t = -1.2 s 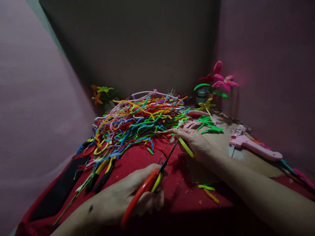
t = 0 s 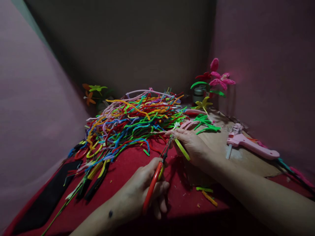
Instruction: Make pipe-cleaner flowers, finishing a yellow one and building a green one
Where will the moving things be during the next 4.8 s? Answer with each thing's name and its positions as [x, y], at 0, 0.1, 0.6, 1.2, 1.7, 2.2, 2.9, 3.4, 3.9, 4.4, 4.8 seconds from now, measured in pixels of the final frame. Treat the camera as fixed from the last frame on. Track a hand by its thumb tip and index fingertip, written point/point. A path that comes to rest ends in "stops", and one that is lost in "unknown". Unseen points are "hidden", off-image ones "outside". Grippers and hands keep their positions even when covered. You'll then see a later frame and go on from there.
red and yellow handled scissors: [158, 170] [158, 168] [141, 162] [133, 161] stops
yellow-green tape roll: [182, 149] [182, 151] [183, 151] [181, 153] [180, 154] [183, 153] [181, 156] [181, 156] [180, 155] [181, 156] [179, 157]
white stamen bunch on green stem: [176, 127] [176, 127] [175, 127] [174, 128] [174, 131] [166, 139] [168, 135] stops
left hand: [173, 181]/[167, 178] [172, 179]/[167, 175] [140, 164]/[142, 160] [170, 138]/[172, 148] [167, 144]/[167, 147] [163, 141]/[164, 140] [177, 151]/[175, 155] [180, 155]/[178, 150] [182, 157]/[178, 148] [178, 152]/[175, 151] [177, 153]/[178, 151]
right hand: [170, 132]/[167, 134] [170, 132]/[168, 139] [169, 133]/[164, 136] [166, 136]/[166, 143] [167, 135]/[167, 140] [168, 132]/[164, 137] [171, 133]/[168, 134] [173, 132]/[168, 132] [174, 132]/[169, 131] [176, 133]/[171, 128] [176, 136]/[169, 128]

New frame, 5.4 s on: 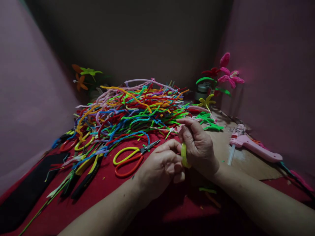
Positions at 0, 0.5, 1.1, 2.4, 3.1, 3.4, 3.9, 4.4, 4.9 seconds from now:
yellow-green tape roll: [185, 156] [185, 156] [185, 157] [185, 157] [186, 154] [185, 150] stops
left hand: [182, 162]/[183, 154] [184, 162]/[182, 155] [182, 157]/[181, 154] [182, 151]/[183, 153] [186, 158]/[185, 151] [195, 163]/[188, 143] [191, 164]/[190, 165] [192, 163]/[191, 155] [193, 163]/[189, 150]

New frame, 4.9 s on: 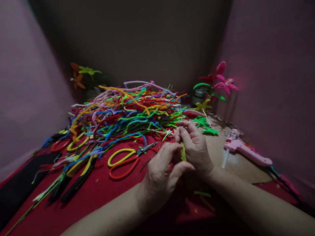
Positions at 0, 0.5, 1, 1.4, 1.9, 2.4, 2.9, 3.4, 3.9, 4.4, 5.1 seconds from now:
left hand: [189, 166]/[185, 153] [188, 165]/[182, 152] [189, 166]/[183, 165] [191, 167]/[184, 148] [193, 173]/[186, 154] [191, 172]/[185, 166] [192, 173]/[188, 155] [190, 174]/[186, 170] [186, 165]/[187, 157] [190, 168]/[185, 156] [191, 169]/[185, 154]

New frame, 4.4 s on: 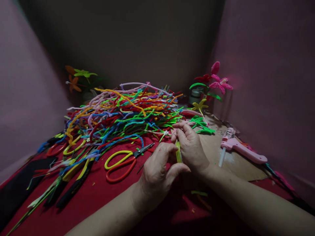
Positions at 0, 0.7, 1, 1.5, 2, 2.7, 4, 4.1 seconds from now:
left hand: [186, 168]/[180, 156] [187, 169]/[180, 154] [184, 169]/[180, 163] [186, 169]/[181, 156] [186, 166]/[178, 151] [173, 156]/[178, 155] [165, 149]/[168, 153] [163, 146]/[166, 150]
right hand: [177, 128]/[174, 127] [178, 128]/[174, 126] [178, 127]/[174, 125] [178, 128]/[174, 125] [178, 127]/[174, 125] [176, 128]/[173, 126] [169, 136]/[167, 136] [167, 137]/[166, 138]

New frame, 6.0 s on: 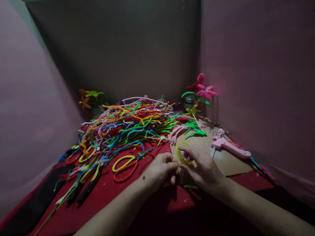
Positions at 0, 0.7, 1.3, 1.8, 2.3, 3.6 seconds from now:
white stamen bunch on green stem: [161, 139] [161, 139] [148, 123] [148, 124] [149, 125] [158, 133]
green pipe-cleaner petal: hidden hidden hidden hidden [191, 125] [166, 138]
left hand: [180, 164]/[178, 166] [160, 146]/[158, 150] [149, 133]/[149, 134] [151, 136]/[150, 135] [152, 136]/[152, 139] [164, 146]/[160, 151]
right hand: [184, 162]/[179, 150] [179, 133]/[176, 137] [183, 120]/[179, 122] [175, 139]/[173, 139] [197, 128]/[195, 130] [171, 137]/[166, 131]

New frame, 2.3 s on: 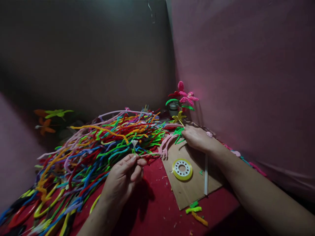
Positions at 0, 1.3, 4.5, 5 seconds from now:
white stamen bunch on green stem: [134, 145] [145, 154] [131, 152] [131, 151]
green pipe-cleaner petal: [180, 133] [157, 157] [150, 150] [150, 150]
pink hot glue gun: [210, 136] [210, 136] [181, 180] [181, 183]
left hand: [139, 158]/[140, 162] [155, 169]/[151, 175] [146, 163]/[146, 164] [146, 163]/[146, 164]
right hand: [186, 136]/[185, 138] [162, 154]/[155, 148] [186, 191]/[175, 167] [187, 196]/[178, 173]

